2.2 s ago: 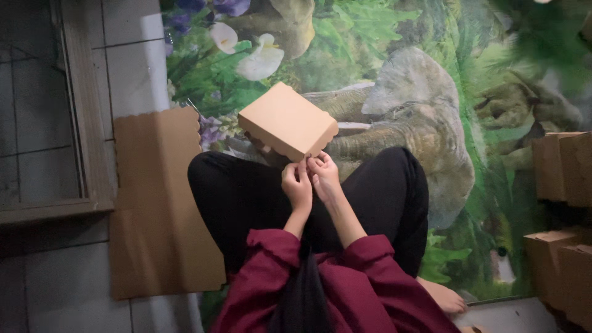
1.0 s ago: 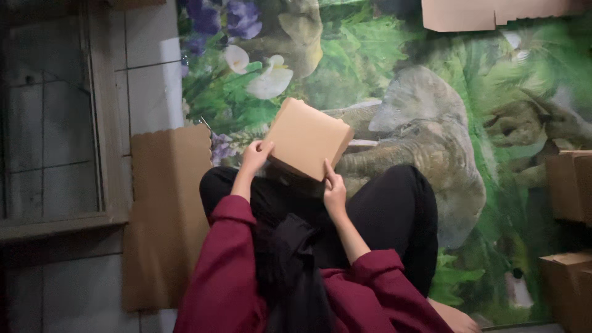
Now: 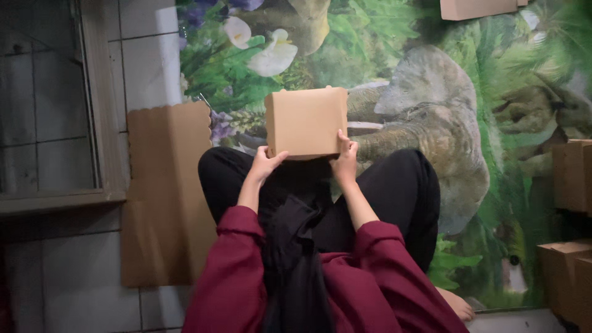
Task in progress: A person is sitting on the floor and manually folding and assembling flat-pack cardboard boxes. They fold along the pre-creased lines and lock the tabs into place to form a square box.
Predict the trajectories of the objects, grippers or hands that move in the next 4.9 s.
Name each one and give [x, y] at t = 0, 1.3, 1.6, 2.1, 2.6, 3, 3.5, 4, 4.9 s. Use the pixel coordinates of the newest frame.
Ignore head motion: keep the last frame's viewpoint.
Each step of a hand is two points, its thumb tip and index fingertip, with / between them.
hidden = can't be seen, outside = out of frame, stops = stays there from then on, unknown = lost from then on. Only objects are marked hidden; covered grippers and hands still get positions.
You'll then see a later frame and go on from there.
assembled brown cardboard box: [307, 123] [308, 117] [306, 119] [302, 119] [303, 117] [301, 116] stops
left hand: [288, 153]/[273, 149] [299, 156]/[289, 153] [296, 160]/[284, 156] [295, 163]/[279, 159] [298, 162]/[283, 160] [296, 161]/[283, 160] [296, 160]/[281, 160] [297, 155]/[282, 157] [291, 156]/[279, 143]
right hand: [332, 159]/[340, 132] [319, 158]/[318, 131] [321, 158]/[315, 131] [320, 155]/[312, 133] [316, 162]/[309, 132] [310, 166]/[308, 132] [298, 165]/[308, 134] [308, 154]/[309, 129] [332, 123]/[340, 107]

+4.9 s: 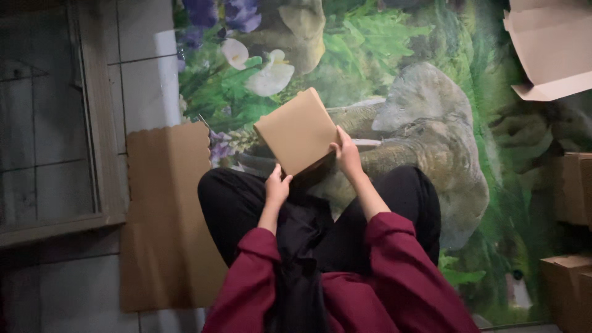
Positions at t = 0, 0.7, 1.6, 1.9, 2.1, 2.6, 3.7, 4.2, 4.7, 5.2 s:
assembled brown cardboard box: [298, 132] [320, 155] [319, 155] [320, 154] [320, 154] [320, 154] [319, 151] stops
left hand: [291, 176]/[278, 163] [297, 192]/[283, 164] [285, 192]/[288, 163] [287, 191]/[289, 162] [287, 190]/[289, 162] [289, 186]/[287, 161] [285, 188]/[287, 159] [284, 188]/[289, 159] [285, 194]/[280, 165] [289, 176]/[287, 173]
right hand: [330, 143]/[338, 127] [342, 191]/[349, 161] [341, 139]/[345, 119] [333, 131]/[337, 119] [332, 127]/[334, 118] [303, 127]/[297, 122] [342, 160]/[349, 144] [351, 197]/[352, 161] [335, 196]/[367, 165] [340, 170]/[349, 172]

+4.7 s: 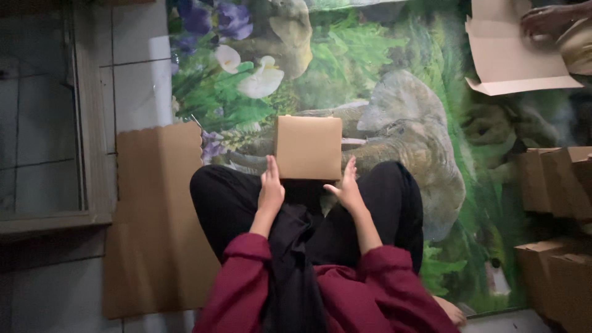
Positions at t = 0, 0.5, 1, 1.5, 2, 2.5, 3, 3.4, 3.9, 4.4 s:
assembled brown cardboard box: [308, 148] [310, 146] [381, 130] [485, 226] [507, 246] [491, 232] stops
flat scalloped cardboard box blank: [157, 219] [157, 219] [157, 219] [157, 219] [157, 219] [157, 219] [157, 219] [120, 243] [75, 243] [57, 250]
left hand: [277, 185]/[272, 156] [280, 170]/[278, 168] [269, 167]/[274, 163] [279, 166]/[285, 165] [280, 168]/[286, 166] [221, 158]/[226, 151] [194, 267]/[178, 266] [210, 285]/[202, 279] [154, 291]/[152, 292] [181, 298]/[171, 295]
right hand: [325, 185]/[354, 155] [329, 161]/[337, 165] [406, 167]/[392, 163] [477, 258]/[472, 262] [486, 274]/[498, 286] [456, 256]/[485, 258] [422, 211]/[439, 200] [376, 177]/[376, 161] [247, 217]/[236, 212] [174, 258]/[173, 235]

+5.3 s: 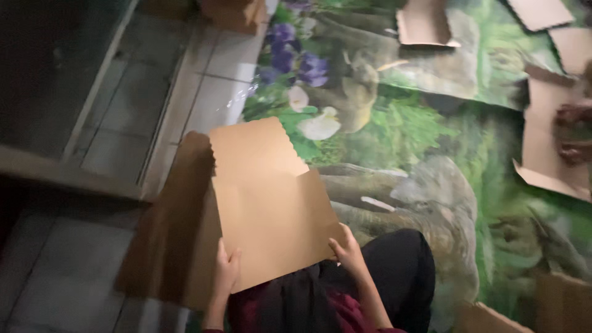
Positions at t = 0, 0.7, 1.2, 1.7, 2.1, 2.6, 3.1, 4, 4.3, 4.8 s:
flat scalloped cardboard box blank: [268, 203] [376, 138] [373, 145] [367, 144] [376, 149] [417, 134] [375, 152] [375, 139] [375, 139] [372, 149]
left hand: [237, 248]/[220, 238] [321, 180]/[305, 168] [318, 209]/[324, 196] [319, 210]/[313, 190] [323, 205]/[326, 196] [319, 203]/[319, 195] [311, 195]/[303, 186] [318, 224]/[321, 204] stops
right hand: [331, 238]/[335, 225] [397, 211]/[408, 205] [359, 219]/[370, 201] [374, 218]/[400, 212] [396, 190]/[403, 191] [446, 189]/[439, 180] [341, 212]/[334, 194] [352, 193]/[347, 175] [366, 188]/[363, 172] [375, 227]/[389, 210]

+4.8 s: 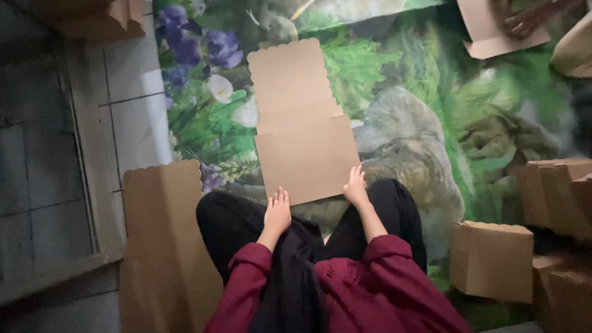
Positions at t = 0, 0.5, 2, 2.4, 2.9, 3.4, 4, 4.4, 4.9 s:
right hand: [347, 188]/[354, 166] [351, 188]/[354, 174] [347, 170]/[353, 163] [346, 170]/[350, 162] [347, 174]/[346, 162] [351, 180]/[339, 165] [340, 195]/[336, 168] [331, 202]/[333, 170] [330, 209]/[335, 178]

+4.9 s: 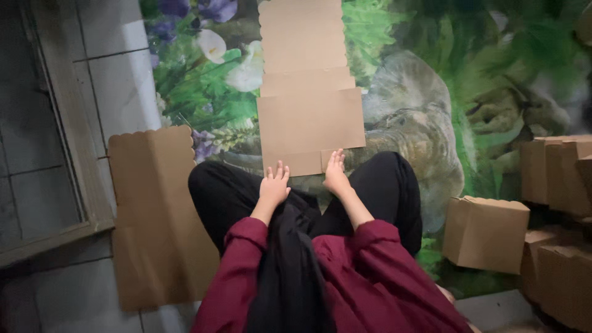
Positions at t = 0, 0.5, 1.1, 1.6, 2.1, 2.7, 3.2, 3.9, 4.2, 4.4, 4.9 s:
flat scalloped cardboard box blank: [307, 87] [307, 87] [307, 88] [306, 87] [302, 95] [297, 96] [291, 94] [260, 110] [261, 106] stops
left hand: [290, 189]/[287, 168] [290, 190]/[287, 168] [275, 171]/[264, 157] [278, 164]/[274, 160] [283, 165]/[279, 163] [284, 170]/[281, 173] [280, 167]/[278, 171] [295, 187]/[290, 174] [295, 185]/[294, 167] [305, 177]/[306, 168] [304, 169]/[306, 170]
right hand: [328, 184]/[335, 152] [325, 192]/[335, 164] [321, 177]/[312, 163] [315, 187]/[312, 166] [297, 182]/[286, 167] [293, 186]/[285, 177] [292, 179]/[282, 173] [312, 172]/[310, 163] [316, 170]/[313, 166] [317, 170]/[314, 169] [320, 174]/[317, 174]

